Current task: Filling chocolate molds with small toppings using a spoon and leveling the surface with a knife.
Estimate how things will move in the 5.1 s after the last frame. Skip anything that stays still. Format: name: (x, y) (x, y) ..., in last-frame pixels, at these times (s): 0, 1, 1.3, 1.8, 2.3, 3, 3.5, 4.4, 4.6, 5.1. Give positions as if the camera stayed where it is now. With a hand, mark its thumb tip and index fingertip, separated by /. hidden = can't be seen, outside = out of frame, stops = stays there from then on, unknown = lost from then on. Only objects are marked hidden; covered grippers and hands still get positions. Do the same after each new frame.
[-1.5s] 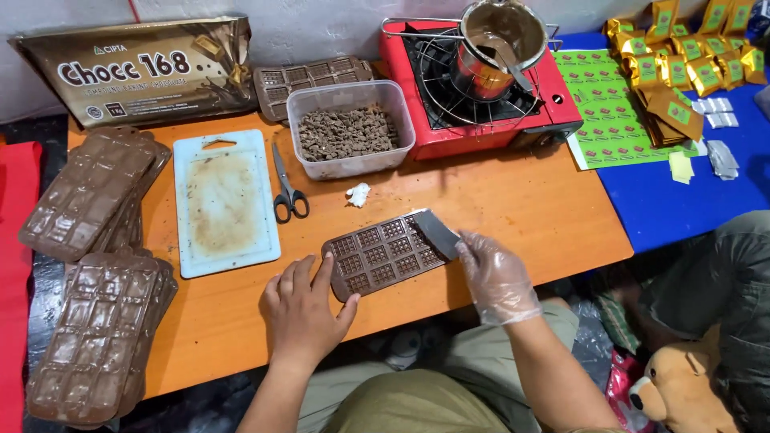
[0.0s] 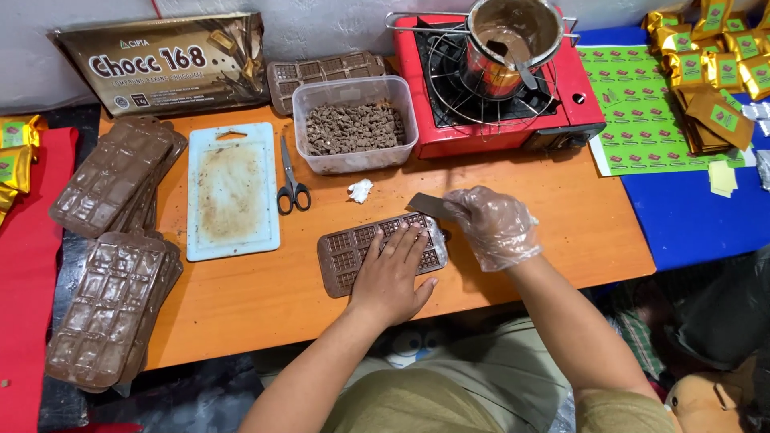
white-handled knife: (457, 214) (457, 210) (462, 212) (470, 217) (478, 219) (480, 222) (476, 223) (475, 225) (473, 231) (473, 240)
left hand: (434, 283)/(424, 238) (438, 269)/(427, 239) stops
right hand: (446, 207)/(451, 202) (451, 199)/(460, 208) (455, 202)/(457, 209) (464, 210)/(464, 214) (470, 215)/(477, 219) (478, 231)/(492, 230) (472, 229)/(484, 231) (468, 225)/(477, 232) (459, 228)/(468, 229) (463, 240)/(472, 240)

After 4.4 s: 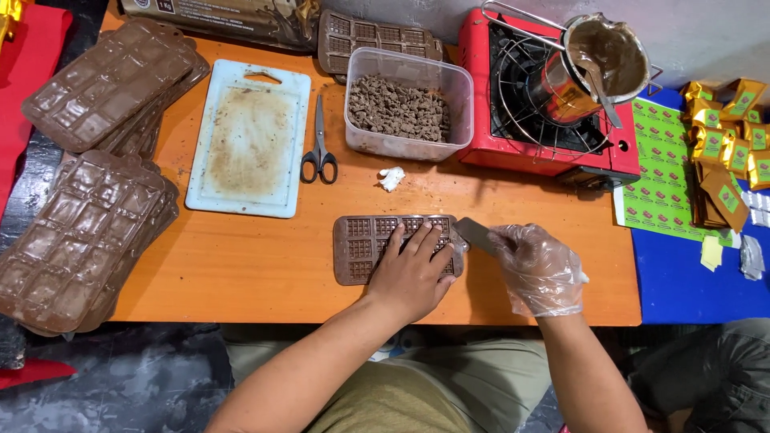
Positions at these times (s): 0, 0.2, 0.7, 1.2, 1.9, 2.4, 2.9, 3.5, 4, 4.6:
white-handled knife: (505, 247) (502, 252) (501, 262) (500, 265) (502, 264) (501, 273) (497, 280) (497, 285) (496, 291) (489, 295)
right hand: (499, 245)/(505, 254) (490, 247)/(497, 249) (492, 259)/(499, 261) (488, 255)/(504, 264) (492, 256)/(498, 259) (493, 262)/(499, 268) (493, 273)/(503, 276) (492, 275)/(501, 282) (488, 281)/(499, 288) (486, 277)/(498, 281)

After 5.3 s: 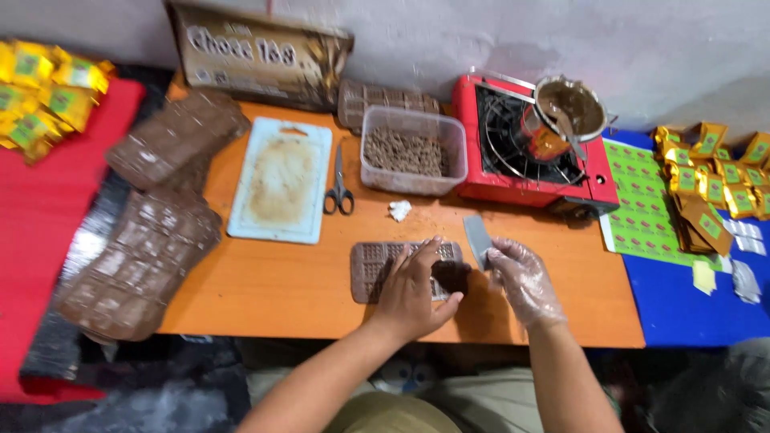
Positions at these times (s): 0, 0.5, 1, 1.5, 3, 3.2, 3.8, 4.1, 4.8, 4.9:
brown silicone chocolate mold: (407, 272) (407, 272) (407, 272) (415, 268) (415, 112) (414, 111) (422, 150) (428, 137) (430, 150) (421, 172)
white-handled knife: (488, 268) (465, 194) (465, 215) (511, 283) stops
left hand: (460, 301)/(440, 262) (385, 193)/(390, 152) (378, 196)/(388, 151) (376, 255)/(356, 216) (348, 81)/(356, 64) (347, 97)/(353, 105) (368, 145)/(363, 150) (371, 121)/(370, 126) (356, 156)/(355, 158) (351, 174)/(353, 177)
right hand: (490, 254)/(484, 247) (466, 197)/(453, 185) (457, 208)/(457, 184) (505, 275)/(507, 251) (475, 118)/(473, 100) (480, 130)/(469, 118) (470, 173)/(471, 182) (491, 158)/(492, 164) (477, 184)/(479, 193) (473, 196)/(472, 205)

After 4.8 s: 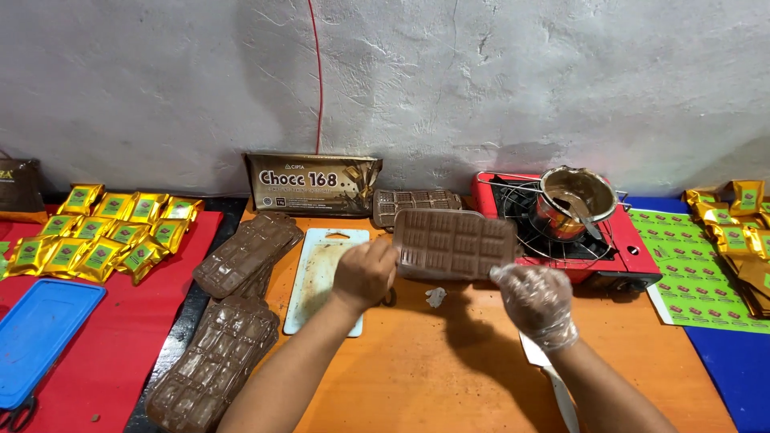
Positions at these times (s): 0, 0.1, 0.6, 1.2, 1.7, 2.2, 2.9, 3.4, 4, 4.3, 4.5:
brown silicone chocolate mold: (454, 245) (448, 265) (465, 356) (452, 362) stops
white-handled knife: (546, 368) (546, 368) (547, 368) (548, 368) (549, 387) (534, 383) (532, 374) (519, 367) (505, 366) (506, 369) (474, 364)
left hand: (390, 255)/(389, 257) (387, 271)/(389, 274) (394, 339)/(396, 320) (449, 395)/(441, 353) (496, 400)/(482, 347) (497, 398)/(488, 349) (496, 400)/(480, 350) (495, 402)/(478, 353) (437, 401)/(402, 342) stops
right hand: (500, 272)/(504, 280) (498, 283)/(499, 291) (524, 335)/(526, 321) (549, 395)/(566, 378) (548, 396)/(554, 371) (533, 392)/(531, 376) (534, 382)/(533, 373) (524, 375)/(522, 357) (510, 373)/(499, 344) (508, 374)/(502, 350) (483, 378)/(470, 338)

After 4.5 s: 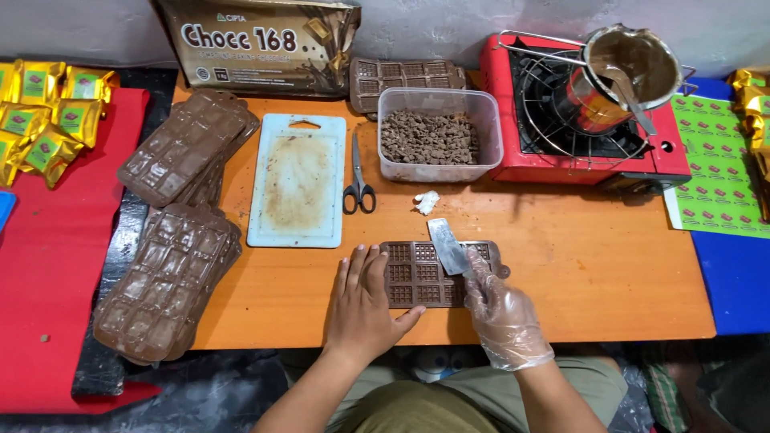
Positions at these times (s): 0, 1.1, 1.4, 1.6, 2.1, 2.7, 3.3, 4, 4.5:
white-handled knife: (466, 273) (450, 273) (437, 274) (452, 266) (426, 272) (420, 288) (469, 284) (493, 288) (480, 296)
left hand: (421, 310)/(385, 255) (420, 310)/(385, 254) (418, 311)/(384, 253) (418, 312)/(382, 254) (402, 314)/(377, 255) (387, 313)/(358, 277) (394, 310)/(362, 269) (430, 307)/(398, 241) (430, 307)/(398, 239)
right hand: (474, 288)/(464, 248) (462, 292)/(457, 291) (450, 291)/(449, 295) (462, 279)/(459, 282) (434, 288)/(429, 272) (410, 303)/(409, 296) (470, 293)/(466, 268) (496, 300)/(495, 269) (483, 307)/(483, 278)

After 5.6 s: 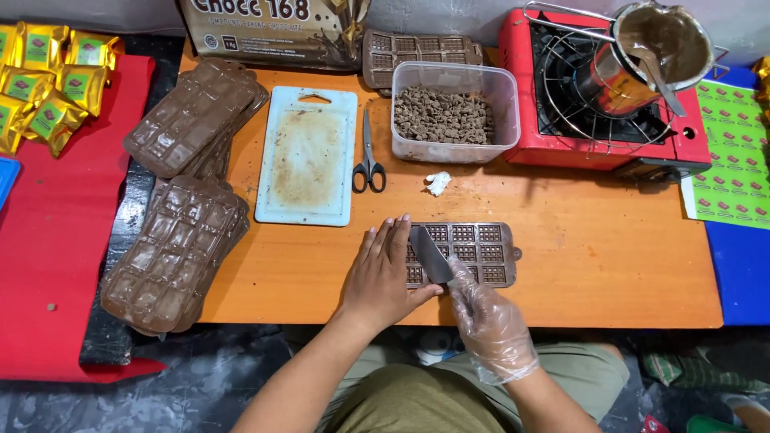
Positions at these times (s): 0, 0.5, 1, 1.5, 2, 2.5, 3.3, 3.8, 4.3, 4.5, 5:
white-handled knife: (450, 283) (453, 273) (451, 267) (432, 276) (508, 269) (521, 285) (516, 277) (520, 270) (516, 271) (514, 270) (501, 274)
left hand: (438, 293)/(406, 220) (440, 296)/(398, 217) (439, 295)/(390, 213) (436, 292)/(387, 216) (440, 296)/(412, 221) (444, 289)/(422, 231) stops
right hand: (455, 294)/(452, 260) (458, 284)/(455, 248) (459, 282)/(455, 263) (442, 286)/(432, 256) (511, 278)/(516, 255) (522, 298)/(528, 269) (520, 289)/(523, 262) (523, 287)/(528, 259) (522, 287)/(525, 258) (518, 287)/(521, 259) (505, 286)/(506, 257)

